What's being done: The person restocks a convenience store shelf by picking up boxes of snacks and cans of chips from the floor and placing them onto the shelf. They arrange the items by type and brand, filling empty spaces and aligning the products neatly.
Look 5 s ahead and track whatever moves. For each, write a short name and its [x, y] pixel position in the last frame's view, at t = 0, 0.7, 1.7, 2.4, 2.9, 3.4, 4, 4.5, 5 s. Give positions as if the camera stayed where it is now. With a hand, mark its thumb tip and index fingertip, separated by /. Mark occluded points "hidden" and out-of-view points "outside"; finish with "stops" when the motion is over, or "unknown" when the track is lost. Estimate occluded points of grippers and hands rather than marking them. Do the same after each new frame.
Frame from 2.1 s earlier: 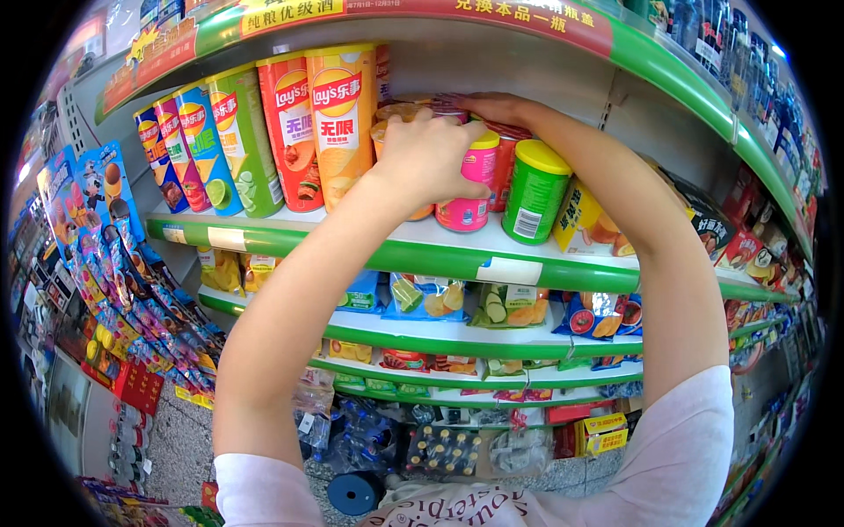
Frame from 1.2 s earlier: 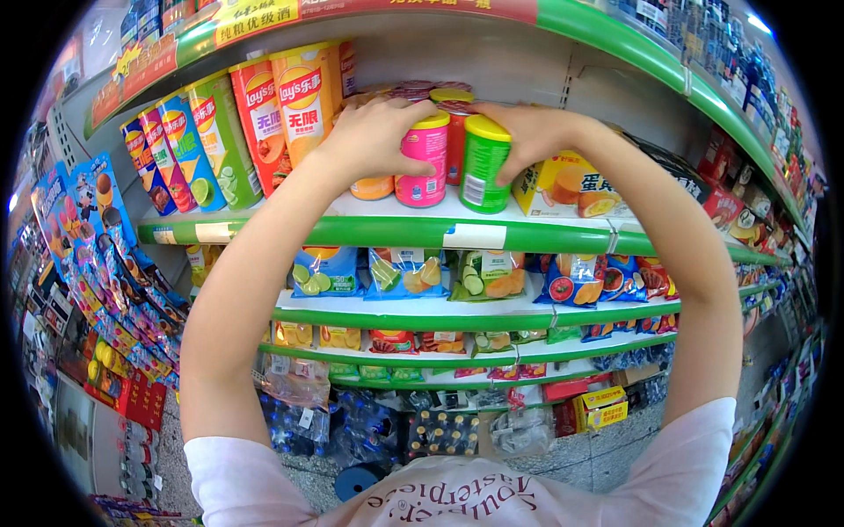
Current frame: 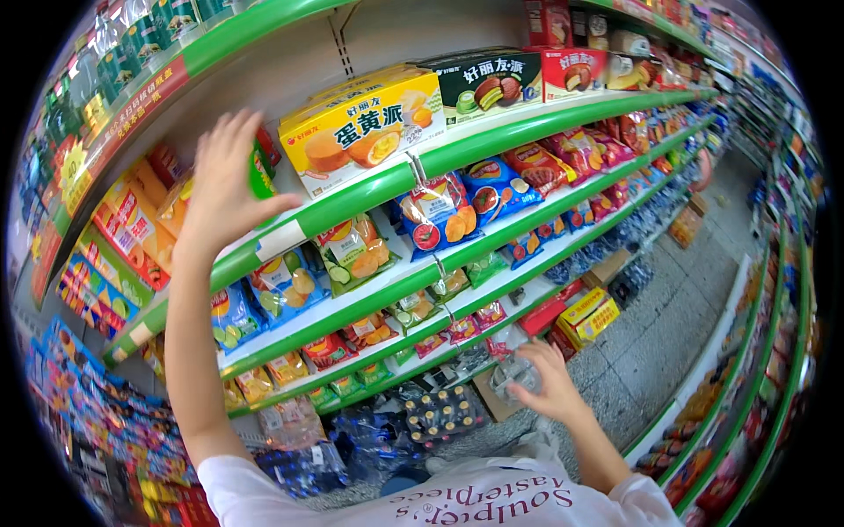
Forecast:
yellow egg-yolk pie box: [365, 134] [348, 136] [347, 139] [353, 135] [340, 143] [350, 133] stops
left hand: [284, 197]/[257, 112] [370, 143]/[354, 86] [409, 57]/[393, 65] [373, 78]/[355, 86] [372, 98]/[370, 94] [391, 45]/[377, 56] [492, 80]/[465, 53] [488, 78]/[464, 53] [500, 68]/[480, 50]
right hand: [510, 390]/[517, 355] [608, 361]/[608, 338] [584, 336]/[583, 314] [589, 315]/[586, 296] [590, 316]/[586, 297] [601, 317]/[597, 300] [615, 311]/[608, 296] [624, 305]/[617, 289] [630, 324]/[626, 306]

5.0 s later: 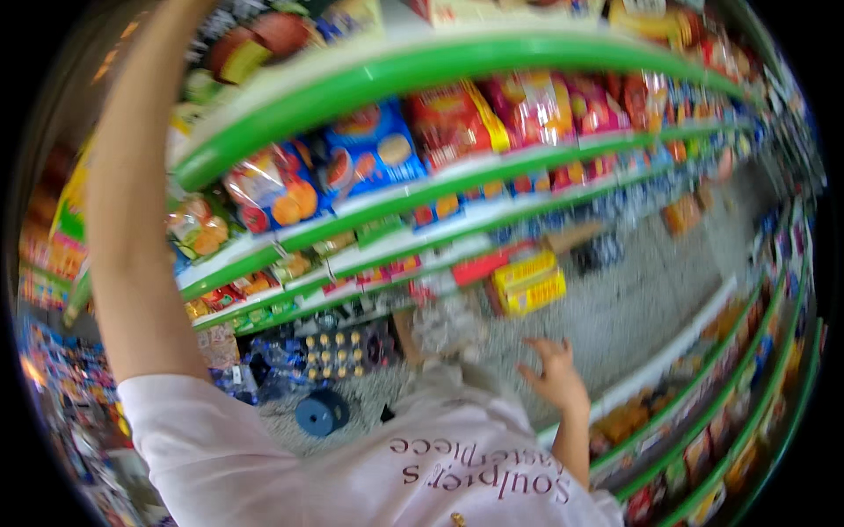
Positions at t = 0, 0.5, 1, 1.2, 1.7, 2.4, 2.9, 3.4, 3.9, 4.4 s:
dark green Orion pie box: [264, 46] [280, 33] [295, 22] [299, 13] [272, 19] stops
red Orion Choco Pie box: outside outside outside outside outside outside [592, 5] outside outside outside
right hand: [520, 368]/[528, 343] [527, 384]/[536, 360] [598, 310]/[598, 286] [632, 272]/[628, 249] [676, 132]/[670, 106] outside outside outside outside outside

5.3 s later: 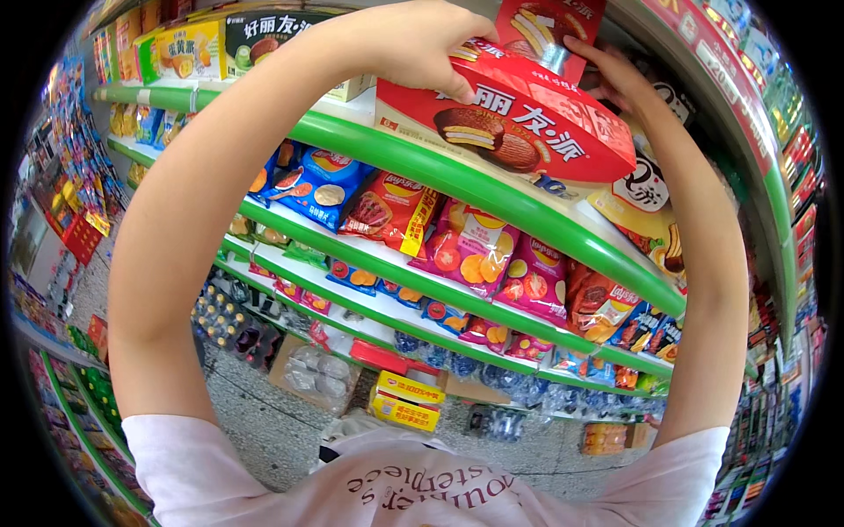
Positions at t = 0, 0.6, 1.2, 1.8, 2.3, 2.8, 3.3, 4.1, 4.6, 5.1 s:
red Orion Choco Pie box: [501, 121] [553, 147] [517, 168] [478, 168] [455, 196] [386, 381] [393, 390] [383, 329] [342, 342] [325, 342]
red Orion Choco Pie box: [547, 29] [538, 21] [510, 40] [555, 55] [548, 89] [578, 329] [598, 366] [496, 11] [533, 123] [504, 98]
left hand: [469, 92]/[491, 40] [453, 115]/[497, 63] [417, 142]/[475, 92] [385, 184]/[419, 160] [355, 212]/[385, 199] [334, 416]/[337, 385] [331, 422]/[345, 392] [305, 356]/[323, 300] [278, 374]/[282, 320] [262, 368]/[259, 316]
right hand: [567, 41]/[562, 47] [549, 32]/[542, 37] [540, 54]/[527, 55] [608, 63]/[589, 73] [652, 124]/[609, 124] [612, 306]/[583, 271] [633, 330]/[575, 298] [657, 92]/outside [581, 106]/[555, 73] [549, 70]/[505, 59]

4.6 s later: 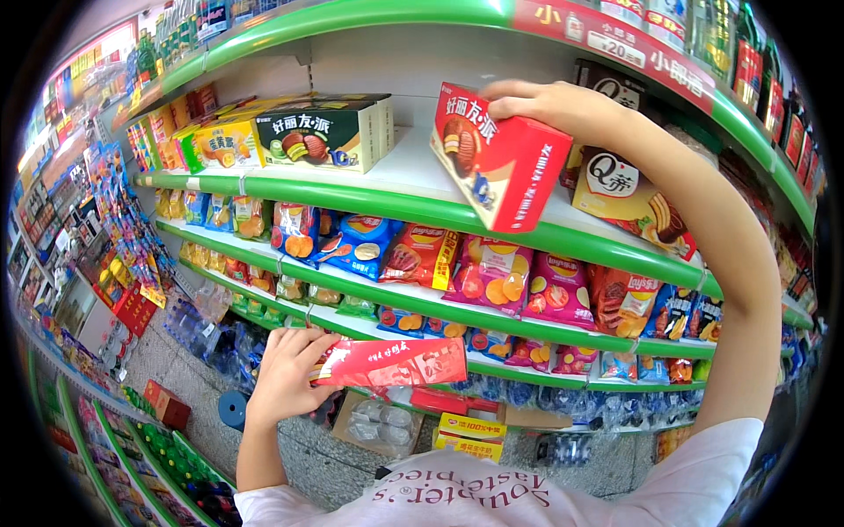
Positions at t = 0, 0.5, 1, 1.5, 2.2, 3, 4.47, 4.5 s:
red Orion Choco Pie box: [389, 362] [374, 363] [395, 176] [472, 147] [454, 147] [450, 150] [442, 149] [442, 149]
red Orion Choco Pie box: [498, 155] [481, 141] [475, 119] [473, 112] [470, 104] [468, 103] hidden hidden
brown and gold Q cake box: [636, 200] [636, 200] [636, 200] [636, 200] [636, 200] [636, 200] [679, 243] [678, 258]
left hand: [336, 387]/[336, 340] [322, 385]/[318, 339] [301, 205]/[294, 128] [432, 133]/[448, 93] [425, 132]/[423, 97] [398, 129]/[395, 100] [550, 302]/[506, 188] [571, 331]/[518, 201]
right hand: [525, 130]/[494, 114] [507, 107]/[471, 111] [523, 148]/[502, 104] [531, 129]/[510, 112] [519, 145]/[506, 113] [501, 142]/[508, 98] [696, 288]/[718, 234] [693, 301]/[715, 246]

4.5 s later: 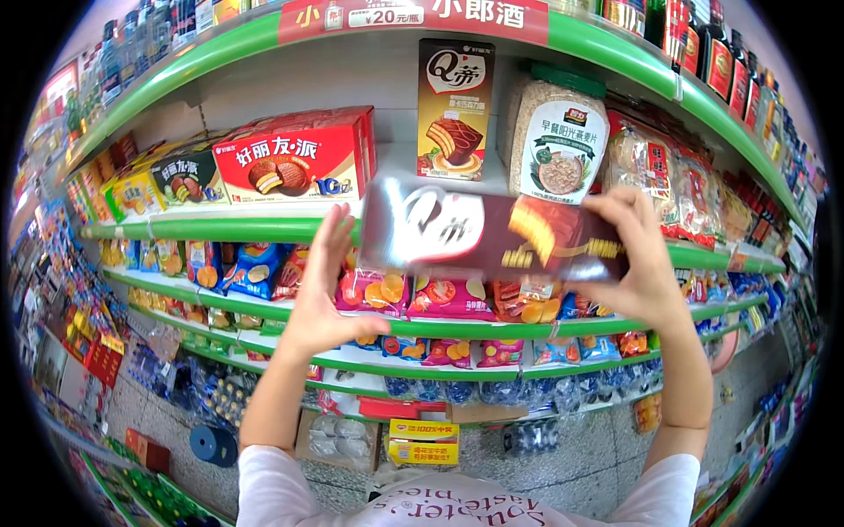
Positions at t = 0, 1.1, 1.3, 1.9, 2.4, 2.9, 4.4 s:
brown and gold Q cake box: [494, 233] [341, 411] [342, 406] [394, 428] [431, 446] [459, 436] [350, 457]
brown and gold Q cake box: [454, 108] [460, 111] [457, 113] [530, 287] [544, 361] [518, 370] [324, 399]
brown and gold Q cake box: hidden hidden hidden [433, 134] hidden hidden [412, 108]
left hand: [392, 333]/[330, 206] [304, 438]/[285, 409] [300, 430]/[286, 399] [341, 449]/[331, 400] [377, 466]/[375, 407] [409, 468]/[406, 398] [311, 480]/[299, 444]
right hand: [575, 280]/[589, 206] [450, 124]/[502, 111] [449, 138]/[500, 105] [556, 289]/[568, 304] [575, 373]/[577, 386] [550, 366]/[546, 389] [439, 120]/[468, 87]

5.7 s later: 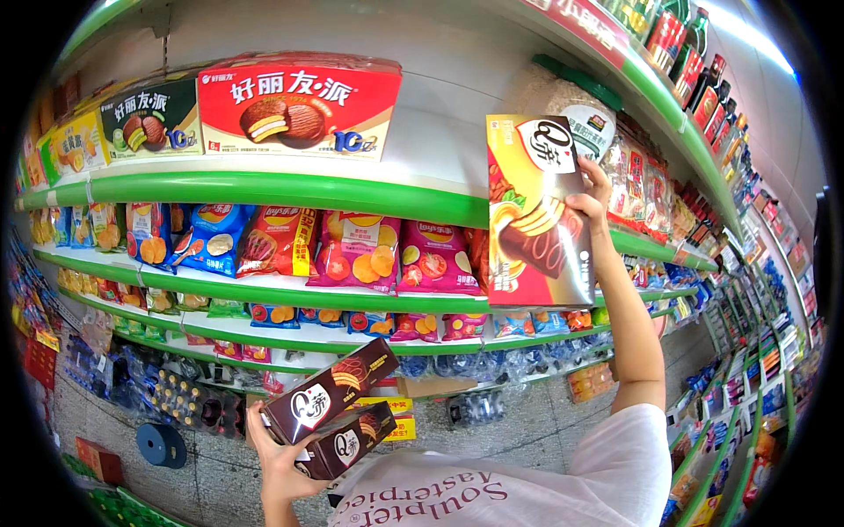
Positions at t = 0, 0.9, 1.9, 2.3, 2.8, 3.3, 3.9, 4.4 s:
brown and gold Q cake box: [348, 441] [369, 449] [367, 442] [362, 440] [360, 440] [366, 439] [355, 447] [351, 440]
brown and gold Q cake box: [330, 391] [338, 402] [340, 396] [337, 394] [338, 393] [347, 391] [329, 400] [316, 391]
brown and gold Q cake box: [538, 211] [500, 160] [484, 99] [506, 96] [486, 102] [463, 94] [447, 116] [443, 113]
left hand: [329, 471]/[312, 439] [356, 482]/[336, 450] [357, 474]/[335, 443] [349, 470]/[327, 440] [348, 468]/[332, 436] [364, 463]/[345, 422] [351, 472]/[329, 440] [343, 474]/[311, 445]
right hand: [554, 213]/[567, 186] [494, 110]/[462, 96] [499, 80]/[485, 54] [540, 90]/[507, 48] [505, 84]/[484, 60] [505, 84]/[475, 51] [469, 109]/[443, 72] [461, 105]/[431, 72]

